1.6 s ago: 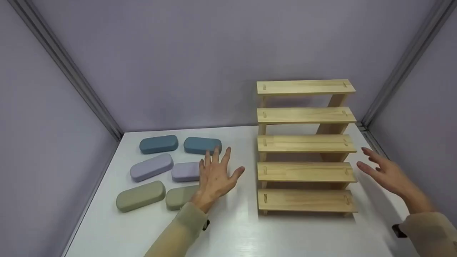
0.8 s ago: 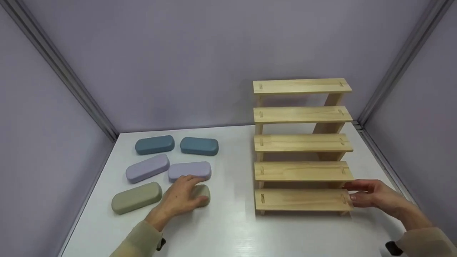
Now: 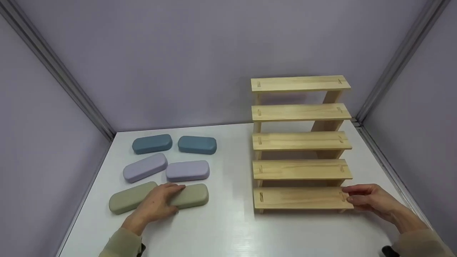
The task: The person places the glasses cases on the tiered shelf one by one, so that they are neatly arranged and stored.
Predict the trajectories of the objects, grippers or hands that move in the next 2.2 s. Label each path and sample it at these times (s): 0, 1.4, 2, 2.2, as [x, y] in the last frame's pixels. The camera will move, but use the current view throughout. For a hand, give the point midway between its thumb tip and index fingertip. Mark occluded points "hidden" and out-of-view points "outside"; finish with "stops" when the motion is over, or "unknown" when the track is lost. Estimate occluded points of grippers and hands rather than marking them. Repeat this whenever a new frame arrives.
green glasses case: [185, 197] [197, 171] [220, 137] [228, 127]
left hand: [182, 196] [195, 172] [214, 139] [223, 129]

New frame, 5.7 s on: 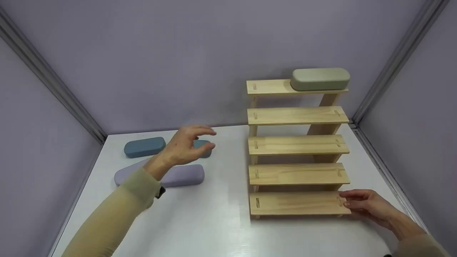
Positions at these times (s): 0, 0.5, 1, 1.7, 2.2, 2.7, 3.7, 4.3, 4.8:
green glasses case: hidden [127, 204] [128, 204] [128, 203] [128, 203] [130, 201] [158, 163] [190, 127] [235, 90]
left hand: [216, 140] [174, 178] [141, 196] [133, 203] [129, 205] [130, 202] [158, 163] [189, 128] [231, 91]

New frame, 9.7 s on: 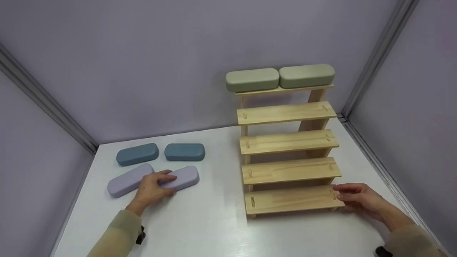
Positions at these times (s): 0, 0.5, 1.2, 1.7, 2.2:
lavender glasses case: [178, 179] [180, 177] [185, 160] [200, 142] [222, 124]
left hand: [177, 182] [179, 179] [184, 163] [197, 147] [220, 126]

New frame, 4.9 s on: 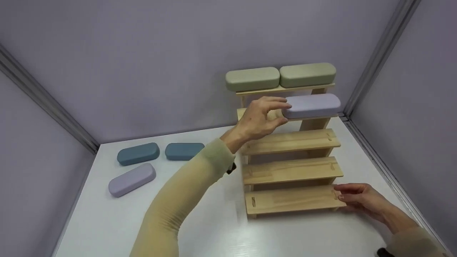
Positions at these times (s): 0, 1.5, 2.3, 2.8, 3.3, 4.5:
lavender glasses case: [132, 180] [133, 179] [136, 180] [151, 172] [172, 155] [250, 113]
left hand: [288, 113] [143, 179] [141, 180] [154, 172] [175, 156] [250, 113]

